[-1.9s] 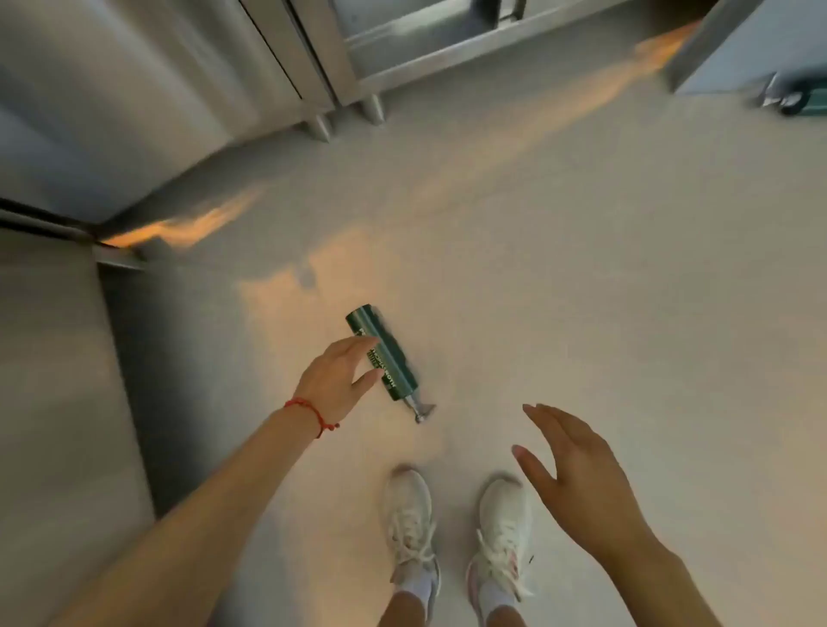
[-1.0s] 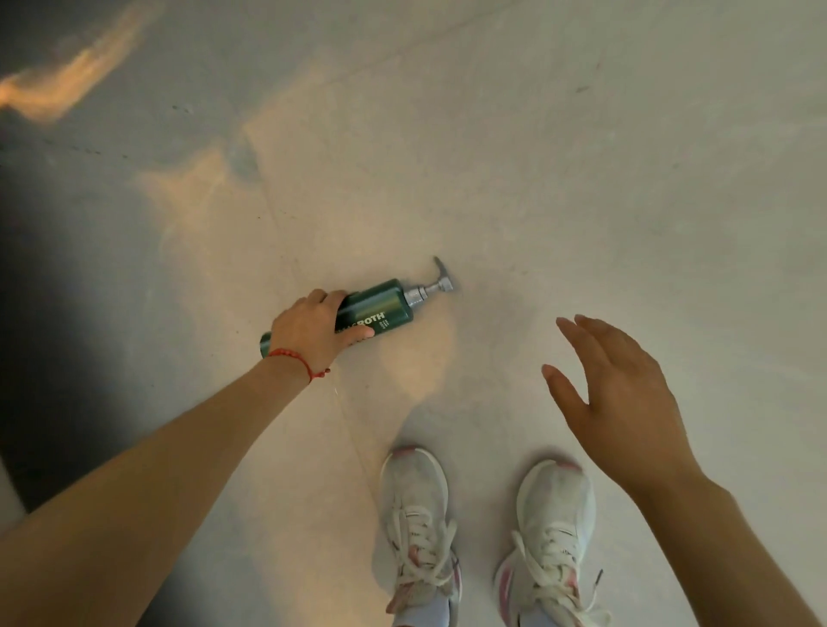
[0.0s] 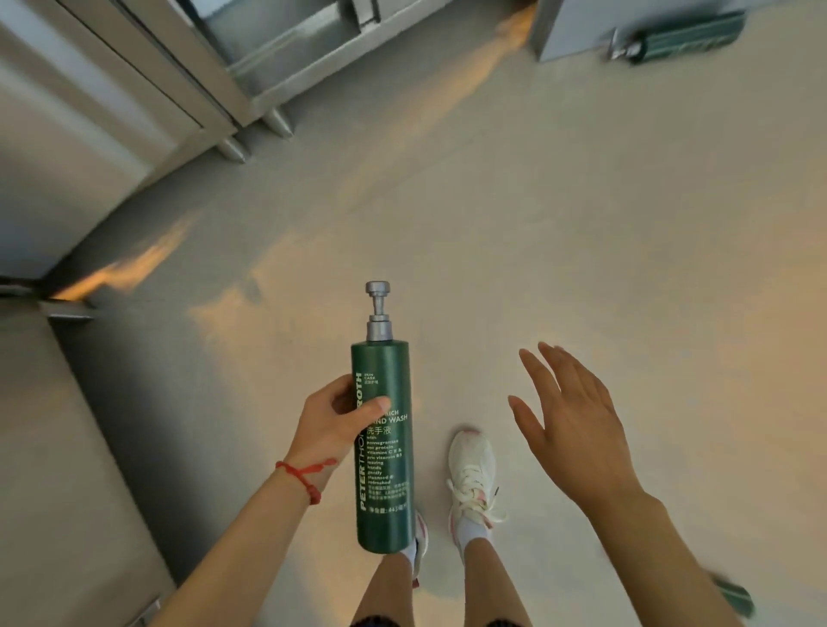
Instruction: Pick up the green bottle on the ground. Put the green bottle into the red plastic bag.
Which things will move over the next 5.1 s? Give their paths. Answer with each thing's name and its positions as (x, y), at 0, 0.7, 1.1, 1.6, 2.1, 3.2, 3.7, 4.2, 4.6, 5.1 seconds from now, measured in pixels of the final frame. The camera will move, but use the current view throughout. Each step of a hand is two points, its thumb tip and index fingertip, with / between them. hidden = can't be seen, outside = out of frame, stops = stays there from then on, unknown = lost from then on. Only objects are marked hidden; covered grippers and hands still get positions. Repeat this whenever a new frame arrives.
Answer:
green pump bottle: (382, 433) outside outside outside outside outside outside hidden hidden hidden
green pump bottle: (726, 595) (726, 595) (726, 595) (726, 595) (726, 595) outside outside hidden hidden hidden
left hand: (385, 404)/(383, 385) outside/(825, 592) outside outside outside outside outside unknown
right hand: (514, 401)/(528, 359) outside outside outside outside (702, 623)/(693, 624) outside unknown

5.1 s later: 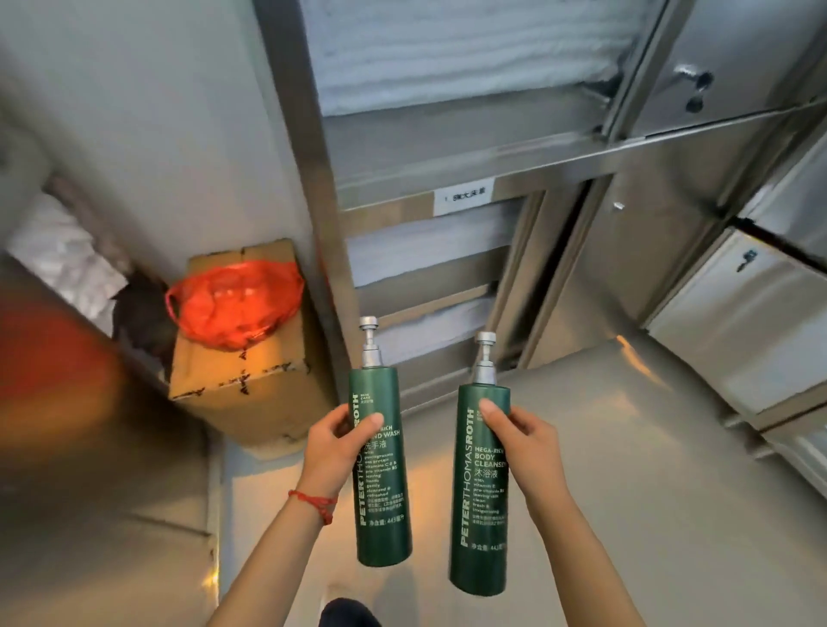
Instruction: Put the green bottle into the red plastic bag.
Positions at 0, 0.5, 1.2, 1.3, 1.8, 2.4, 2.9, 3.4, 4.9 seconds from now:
green pump bottle: (379, 454) (182, 367) (179, 265) (183, 259) (201, 246) (222, 270) (215, 259) stops
green pump bottle: (481, 477) (271, 365) (241, 256) (239, 250) (243, 243) (244, 255) (242, 257) stops
left hand: (381, 417)/(379, 410) (183, 338)/(179, 329) (187, 261)/(168, 247) (192, 256)/(172, 240) (212, 249)/(196, 233) (230, 276)/(216, 263) (224, 264)/(210, 245) (220, 260)/(209, 245) (216, 319)/(206, 308)
right hand: (479, 408)/(478, 412) (262, 315)/(266, 321) (225, 232)/(243, 220) (223, 230)/(241, 216) (231, 243)/(246, 223) (231, 261)/(244, 239) (228, 261)/(240, 241) (225, 259)/(239, 239) (250, 311)/(260, 291)

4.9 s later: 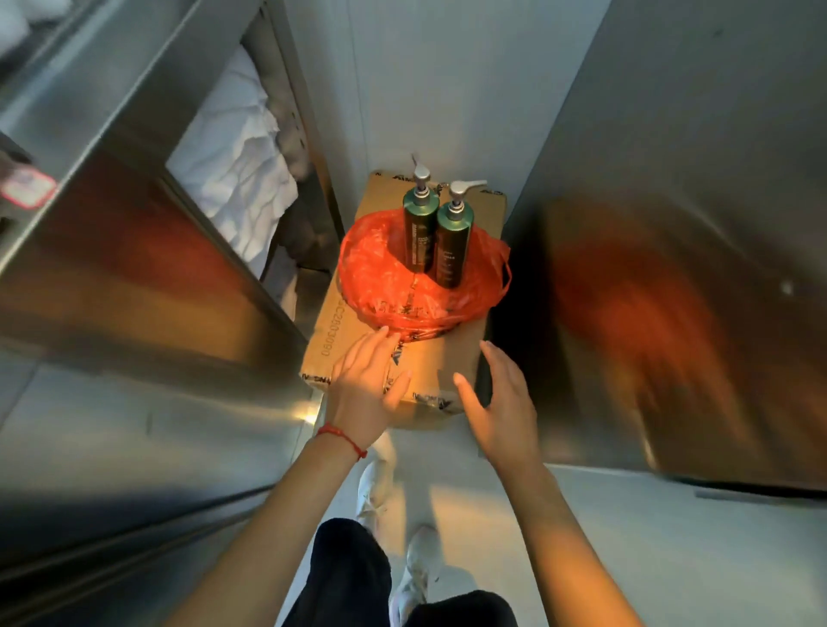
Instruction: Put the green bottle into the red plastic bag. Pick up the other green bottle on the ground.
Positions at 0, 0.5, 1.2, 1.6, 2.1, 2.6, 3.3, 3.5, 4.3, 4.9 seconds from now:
left hand: (406, 370)/(396, 336) (451, 522)/(456, 469) outside unknown
right hand: (457, 378)/(480, 341) (529, 575)/(567, 533) outside unknown

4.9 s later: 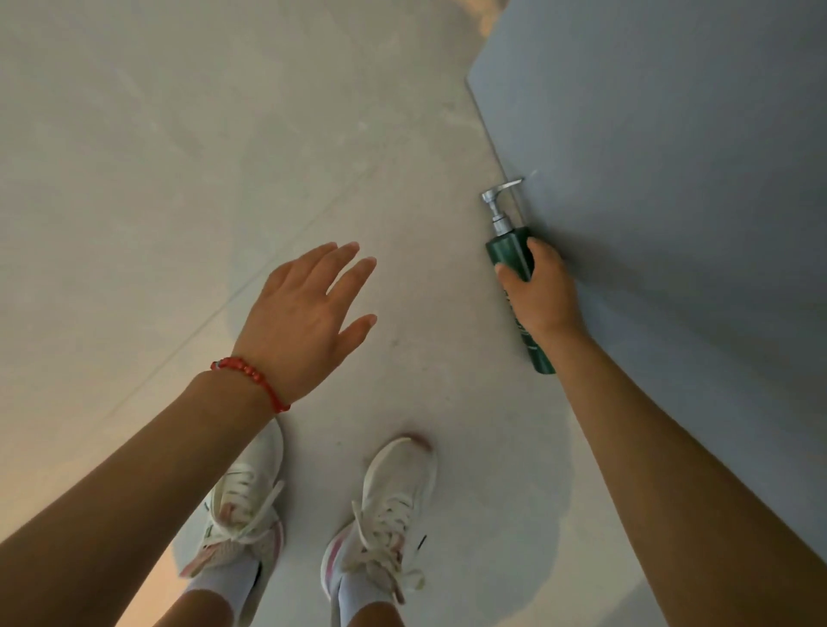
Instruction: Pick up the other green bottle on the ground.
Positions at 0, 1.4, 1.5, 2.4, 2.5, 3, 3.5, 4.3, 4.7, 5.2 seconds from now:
green pump bottle: (523, 292) hidden hidden hidden hidden hidden hidden hidden outside outside

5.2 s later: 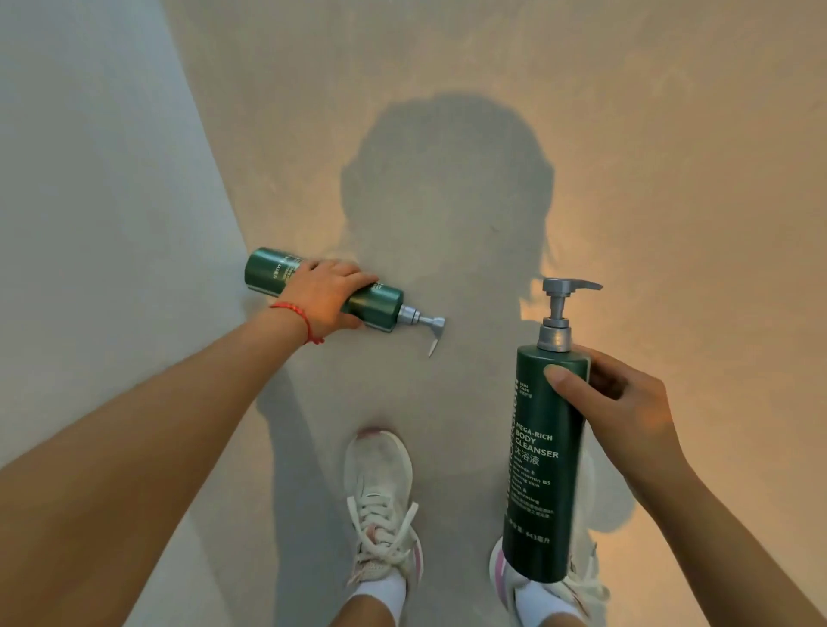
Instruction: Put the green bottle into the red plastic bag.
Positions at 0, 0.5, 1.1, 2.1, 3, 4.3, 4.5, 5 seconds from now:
green pump bottle: (332, 292) (376, 316) hidden hidden hidden hidden hidden hidden
left hand: (363, 318)/(374, 274) (394, 279)/(378, 273) unknown

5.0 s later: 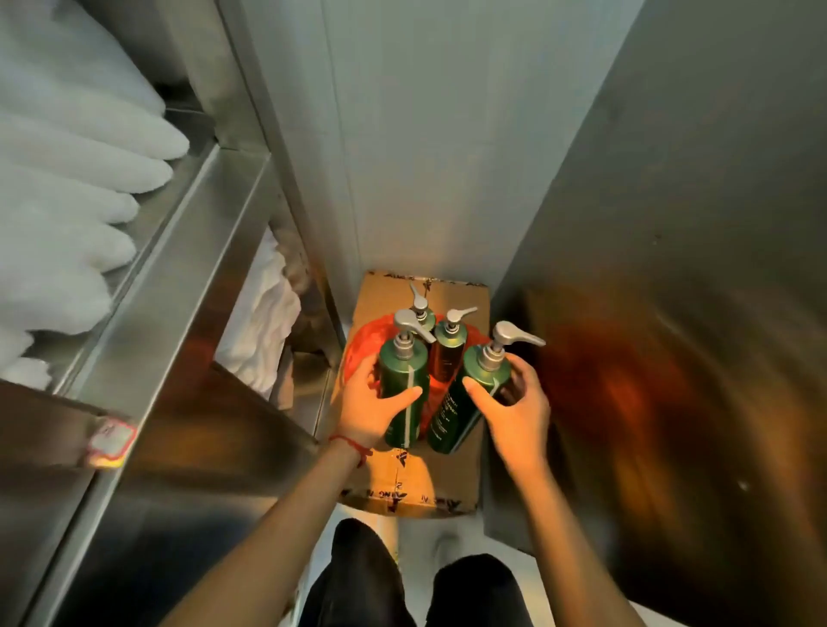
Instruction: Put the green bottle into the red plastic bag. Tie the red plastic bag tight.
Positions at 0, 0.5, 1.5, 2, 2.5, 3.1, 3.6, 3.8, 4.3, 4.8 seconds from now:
green pump bottle: (470, 392) (451, 344) (436, 357) (439, 349) stops
green pump bottle: (403, 385) (408, 344) (408, 357) (410, 348) stops
red plastic bag: (420, 370) (420, 370) (420, 370) (420, 370) (420, 370) (422, 364) (426, 339) stops
left hand: (419, 393)/(397, 350) (421, 379)/(407, 344) (417, 398)/(408, 362) (391, 389)/(378, 360) (356, 351)/(346, 339) (365, 334)/(366, 335) (395, 278)/(401, 275) (407, 291)/(414, 277) (409, 271)/(412, 269) (450, 284)/(457, 273)
right hand: (463, 384)/(494, 351) (445, 375)/(472, 346) (432, 392)/(457, 365) (461, 399)/(484, 375) (500, 368)/(509, 364) (501, 351)/(502, 350) (496, 293)/(492, 295) (483, 299)/(480, 298) (453, 296)/(455, 288) (458, 281)/(459, 270)

